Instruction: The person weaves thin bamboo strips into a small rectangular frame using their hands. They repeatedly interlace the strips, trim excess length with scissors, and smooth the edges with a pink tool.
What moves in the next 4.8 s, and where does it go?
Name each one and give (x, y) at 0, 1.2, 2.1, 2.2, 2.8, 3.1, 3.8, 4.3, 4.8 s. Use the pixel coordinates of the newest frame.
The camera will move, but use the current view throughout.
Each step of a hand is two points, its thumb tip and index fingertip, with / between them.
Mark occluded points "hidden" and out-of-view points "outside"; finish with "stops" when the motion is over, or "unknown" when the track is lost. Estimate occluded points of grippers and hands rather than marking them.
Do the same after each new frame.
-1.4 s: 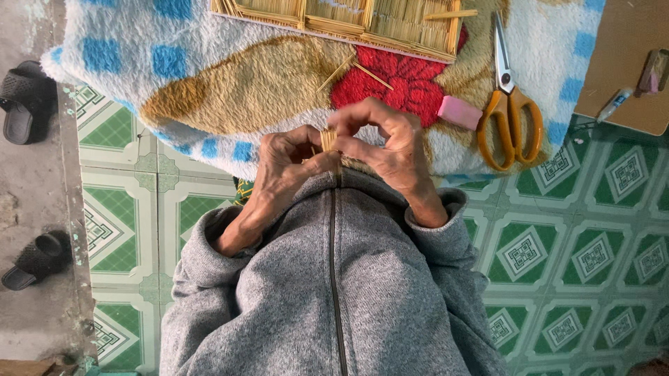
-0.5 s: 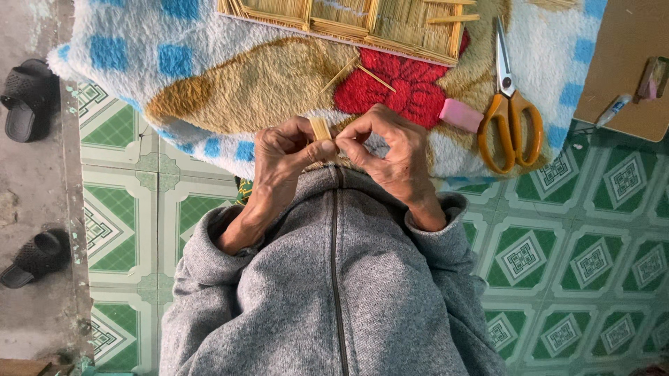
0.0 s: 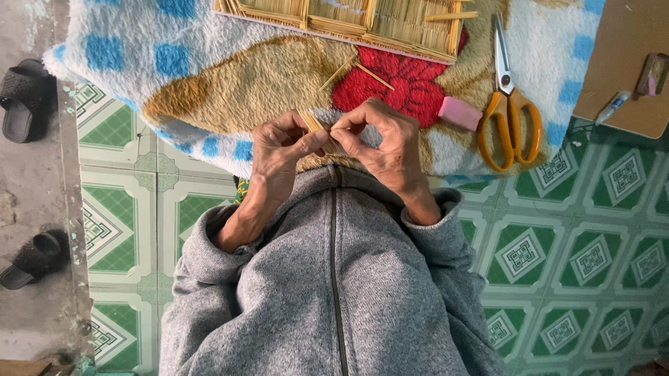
small woven bamboo strip panel: (316, 129) (302, 113) (303, 113) (303, 113) (303, 114) (307, 116) (329, 140) stops
thin bamboo stick: (374, 76) (376, 73) (381, 77) (378, 75) (346, 79) stops
left hand: (330, 134)/(318, 139) (306, 115)/(301, 118) (307, 115)/(303, 117) (308, 116)/(304, 118) (308, 114)/(303, 115) (314, 118)/(308, 121) (340, 146)/(329, 141) (341, 150)/(328, 146) (340, 148)/(331, 146)
right hand: (333, 129)/(339, 128) (381, 75)/(381, 74) (382, 78)/(390, 75) (384, 75)/(388, 70) (368, 91)/(363, 79) (372, 100)/(376, 82) (361, 134)/(363, 129) (347, 136)/(350, 133) (337, 136)/(343, 132)

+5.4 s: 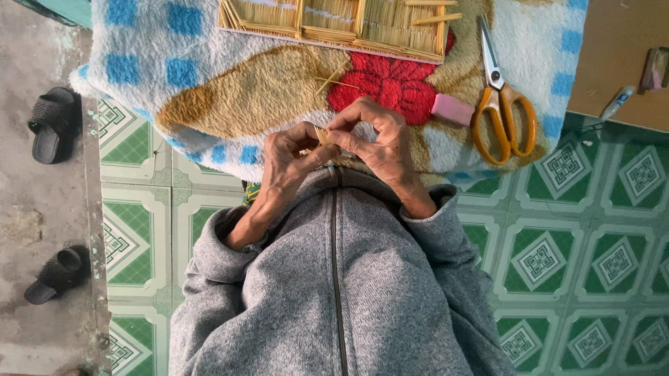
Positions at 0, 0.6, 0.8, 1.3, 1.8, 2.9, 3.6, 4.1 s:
small woven bamboo strip panel: (324, 138) (313, 136) (314, 136) (314, 138) (312, 137) (312, 132) (304, 126) (303, 129)
thin bamboo stick: (337, 82) (337, 82) (337, 82) (337, 82) (337, 82) (337, 82) (334, 81) (332, 124)
left hand: (340, 148)/(329, 150) (318, 139)/(311, 140) (319, 142)/(313, 142) (320, 142)/(312, 144) (326, 143)/(312, 151) (328, 138)/(312, 145) (315, 129)/(306, 132) (311, 131)/(302, 135)
right hand: (325, 134)/(331, 126) (325, 170)/(325, 120) (324, 167)/(323, 123) (319, 169)/(321, 124) (329, 145)/(334, 134) (329, 134)/(333, 132) (346, 83)/(348, 84) (341, 128)/(343, 126)

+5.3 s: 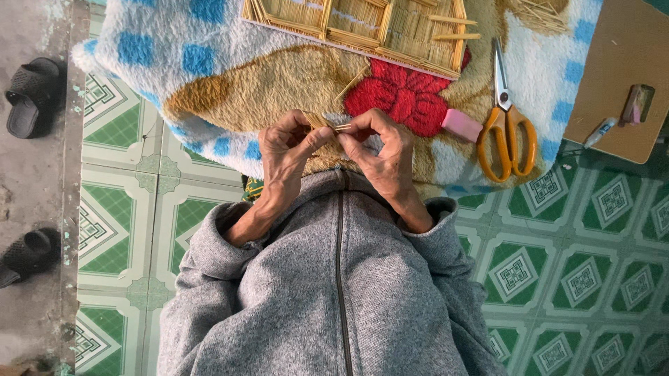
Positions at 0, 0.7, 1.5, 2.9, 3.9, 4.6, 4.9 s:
small woven bamboo strip panel: (321, 126) (322, 126) (319, 123) (335, 127) (349, 125) (347, 137) (359, 145)
pink smoothing block: (462, 125) (462, 125) (462, 125) (462, 125) (462, 125) (458, 125) (380, 138)
left hand: (332, 130)/(318, 135) (335, 132)/(321, 138) (337, 128)/(325, 134) (338, 137)/(336, 130) (352, 136)/(343, 136) (359, 144)/(349, 142) (373, 160)/(363, 155)
right hand: (336, 135)/(344, 132) (332, 138)/(342, 136) (331, 140)/(339, 137) (349, 126)/(354, 129) (372, 133)/(374, 128) (473, 135)/(483, 118) (396, 142)/(400, 139)

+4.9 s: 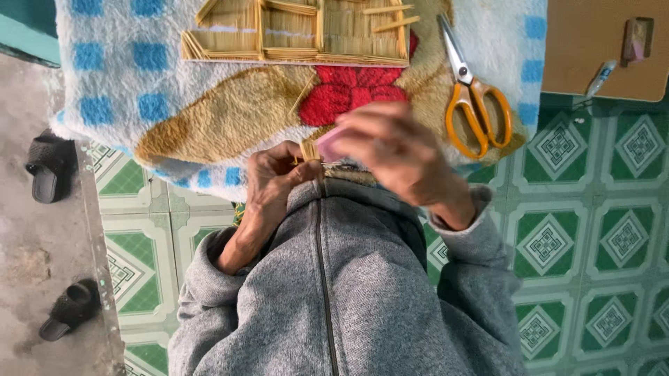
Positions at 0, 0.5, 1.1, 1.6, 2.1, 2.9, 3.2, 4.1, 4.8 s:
small woven bamboo strip panel: (310, 155) (313, 161) (314, 161) (313, 159) (319, 163) (318, 166) (323, 175) (319, 185) (319, 183)
orange-handled scissors: (471, 93) (471, 93) (471, 93) (471, 93) (484, 105) (396, 176) (412, 174) stops
pink smoothing block: (337, 142) (340, 114) (326, 132) (401, 101) (394, 101) stops
left hand: (327, 166)/(317, 164) (315, 171)/(307, 168) (319, 173)/(315, 170) (328, 169)/(319, 161) (328, 170)/(318, 170) (321, 170)/(317, 170) (328, 185)/(323, 180) (323, 197)/(318, 196) (324, 193)/(313, 197)
right hand: (336, 147)/(333, 144) (359, 120)/(320, 114) (325, 148)/(311, 136) (398, 114)/(404, 98) (479, 140)/(499, 120) (418, 191)/(417, 169) (426, 192)/(434, 168) (435, 201)/(435, 174) (433, 199)/(432, 173)

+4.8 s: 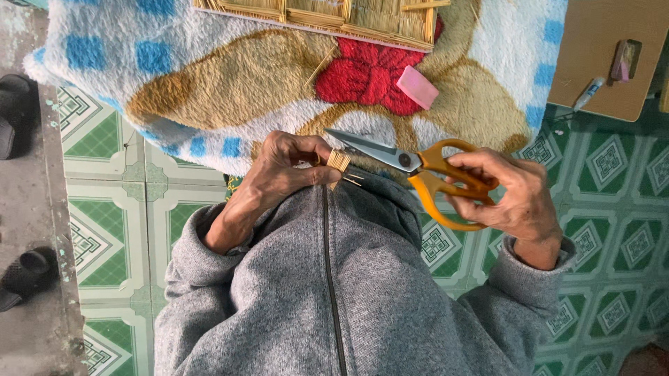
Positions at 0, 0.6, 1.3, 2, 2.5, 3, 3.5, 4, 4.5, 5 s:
small woven bamboo strip panel: (338, 164) (337, 166) (335, 165) (336, 160) (326, 151) (317, 137) (303, 95) (316, 70) (318, 80) (316, 81)
orange-handled scissors: (423, 169) (417, 172) (417, 171) (421, 167) (424, 161) (523, 116) (475, 177) (424, 126) (415, 132) (407, 133)
left hand: (342, 175)/(330, 178) (342, 176)/(333, 178) (340, 177)/(332, 179) (341, 171)/(330, 175) (330, 162)/(323, 157) (321, 140)/(314, 139) (320, 111)/(309, 107) (326, 84)/(308, 86) (333, 97)/(322, 101) (330, 95)/(316, 97)
right hand: (449, 191)/(452, 165) (444, 191)/(446, 165) (444, 189)/(446, 164) (448, 185)/(450, 162) (441, 183)/(451, 155) (515, 136)/(534, 127) (454, 182)/(480, 152) (420, 149)/(459, 114) (411, 152)/(439, 122) (416, 155)/(429, 123)

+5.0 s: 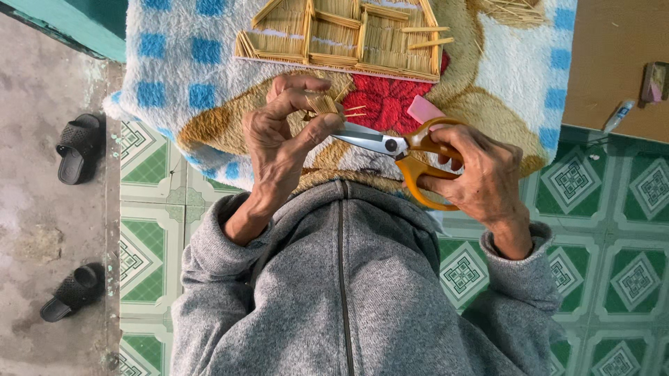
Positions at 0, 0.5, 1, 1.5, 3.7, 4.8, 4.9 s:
small woven bamboo strip panel: (325, 107) (324, 108) (318, 103) (340, 136) (363, 158) (327, 132) (313, 128)
orange-handled scissors: (413, 151) (410, 153) (416, 156) (523, 126) (504, 120) stops
pink smoothing block: (424, 110) (424, 110) (424, 110) (424, 110) (381, 124) (364, 169) (363, 165)
left hand: (336, 118)/(326, 120) (337, 119)/(331, 120) (328, 111)/(322, 112) (348, 143)/(340, 139) (371, 170)/(363, 171) (330, 139)/(325, 141) (322, 137)/(321, 140)
right hand: (422, 172)/(432, 142) (418, 168)/(430, 146) (412, 173)/(433, 144) (510, 142)/(534, 137) (371, 150)/(383, 136) (377, 176)/(369, 177) (375, 175)/(369, 172)

